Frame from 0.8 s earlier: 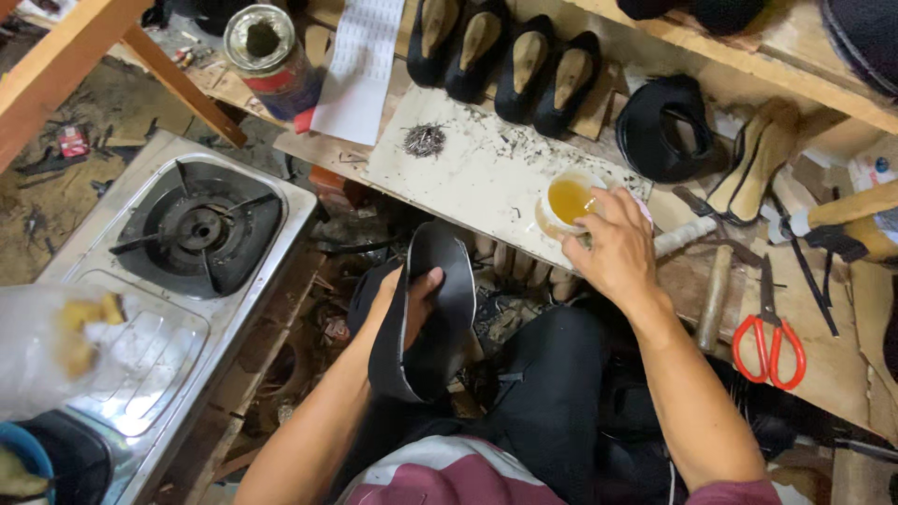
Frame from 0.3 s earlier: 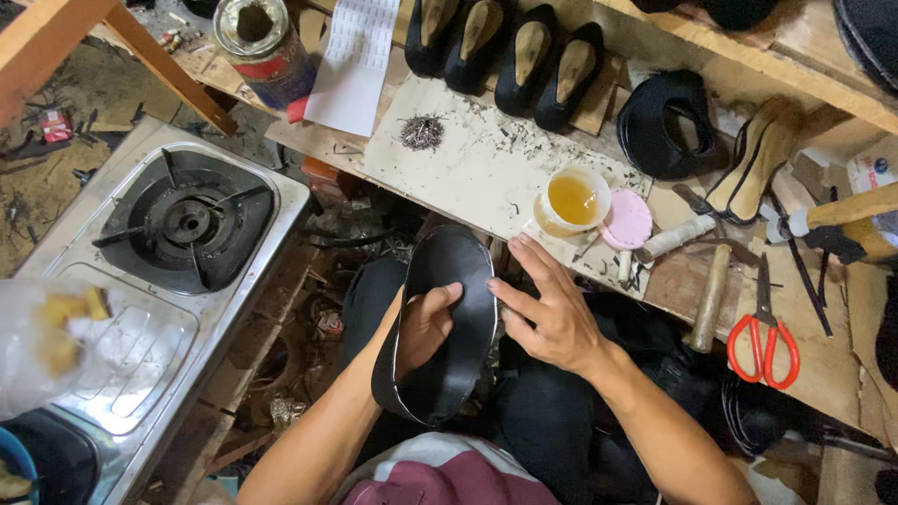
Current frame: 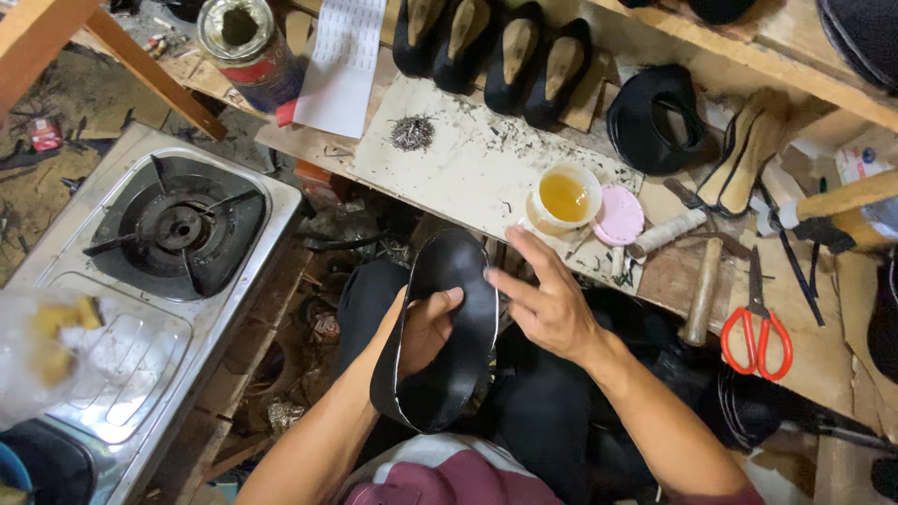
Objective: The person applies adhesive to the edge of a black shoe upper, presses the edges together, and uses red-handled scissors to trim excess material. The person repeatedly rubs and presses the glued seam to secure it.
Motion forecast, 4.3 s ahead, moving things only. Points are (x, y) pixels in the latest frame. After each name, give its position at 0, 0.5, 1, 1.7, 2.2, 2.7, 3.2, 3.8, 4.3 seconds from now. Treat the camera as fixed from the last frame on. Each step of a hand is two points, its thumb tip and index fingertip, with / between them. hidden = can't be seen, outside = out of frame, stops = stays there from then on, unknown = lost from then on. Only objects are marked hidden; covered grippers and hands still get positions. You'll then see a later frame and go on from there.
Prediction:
black shoe upper: (439, 331) (447, 326) (440, 314) (447, 321) (444, 315) (456, 296) (437, 289) (438, 260) (457, 270)
left hand: (456, 292)/(472, 269) (467, 300)/(472, 319) (462, 283)/(460, 306) (474, 292)/(454, 331) (470, 283)/(452, 320) (471, 262)/(462, 293) (460, 273)/(446, 295) (470, 262)/(488, 266) (484, 277)/(490, 290)
right hand: (516, 293)/(491, 271) (536, 233)/(545, 203) (546, 255)/(558, 233) (516, 299)/(503, 267) (525, 302)/(499, 287) (508, 308)/(506, 279) (557, 228)/(573, 217) (509, 316)/(485, 303) (521, 320)/(497, 319)

